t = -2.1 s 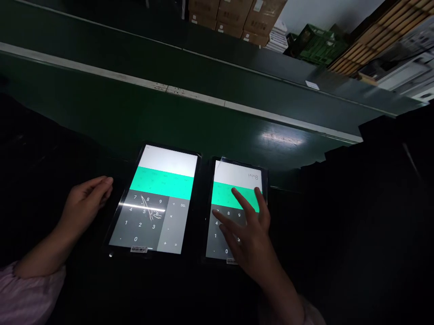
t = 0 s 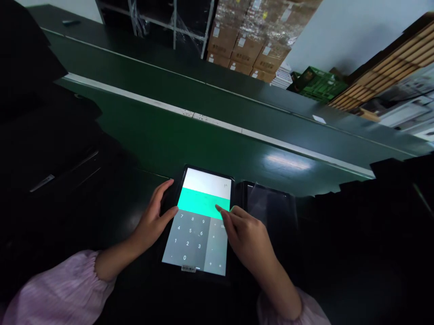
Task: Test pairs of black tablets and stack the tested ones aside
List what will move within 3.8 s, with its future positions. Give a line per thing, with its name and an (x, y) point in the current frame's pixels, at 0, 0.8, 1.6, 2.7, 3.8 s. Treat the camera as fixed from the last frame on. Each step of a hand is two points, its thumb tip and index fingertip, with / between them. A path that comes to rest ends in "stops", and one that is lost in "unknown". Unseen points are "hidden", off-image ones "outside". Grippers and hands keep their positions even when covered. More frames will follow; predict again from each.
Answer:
right hand: (225, 210)/(221, 223) (230, 211)/(226, 224) (245, 213)/(246, 236) (278, 206)/(274, 226) (272, 211)/(272, 232)

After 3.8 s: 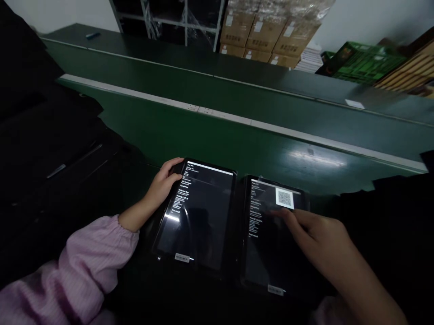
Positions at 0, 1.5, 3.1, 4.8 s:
left hand: (182, 174)/(183, 160) (182, 171)/(178, 149) (167, 172)/(173, 168) unknown
right hand: (278, 208)/(280, 232) (277, 203)/(285, 233) outside unknown

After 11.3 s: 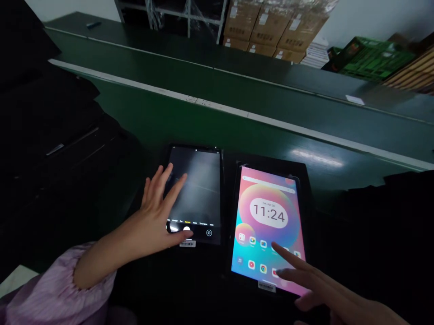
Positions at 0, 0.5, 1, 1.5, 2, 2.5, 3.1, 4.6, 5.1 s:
left hand: (189, 224)/(186, 174) (171, 189)/(165, 158) (157, 180)/(156, 159) (153, 177)/(154, 160) (158, 180)/(158, 163) (165, 189)/(161, 162) (161, 188)/(158, 161) (163, 222)/(166, 171) (162, 221)/(167, 169)

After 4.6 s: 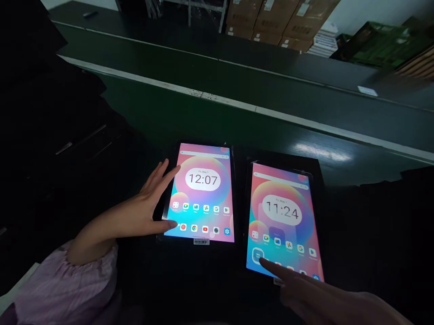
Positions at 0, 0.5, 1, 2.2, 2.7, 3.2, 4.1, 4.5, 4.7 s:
left hand: (175, 219)/(176, 168) (174, 219)/(177, 166) (176, 212)/(177, 165) (138, 167)/(120, 168) unknown

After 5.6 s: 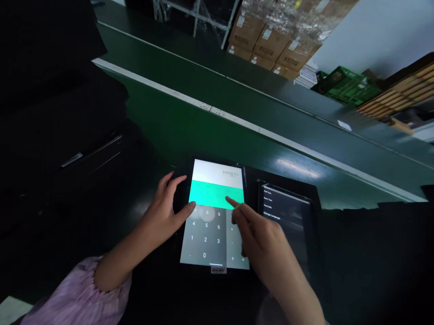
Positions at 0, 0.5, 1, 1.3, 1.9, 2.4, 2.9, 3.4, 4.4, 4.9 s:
left hand: (193, 199)/(184, 178) (190, 192)/(183, 177) (199, 165)/(188, 147) (207, 173)/(194, 141) (200, 167)/(187, 149) (199, 162)/(192, 152) (200, 175)/(190, 155) (199, 162)/(186, 145) (203, 182)/(192, 145) (192, 156)/(179, 132)
right hand: (236, 209)/(226, 205) (249, 210)/(236, 206) (306, 218)/(284, 216) (329, 227)/(299, 216) (297, 226)/(272, 219) (291, 233)/(275, 236) (323, 227)/(307, 227) (306, 215)/(288, 212) (304, 232)/(284, 228) unknown

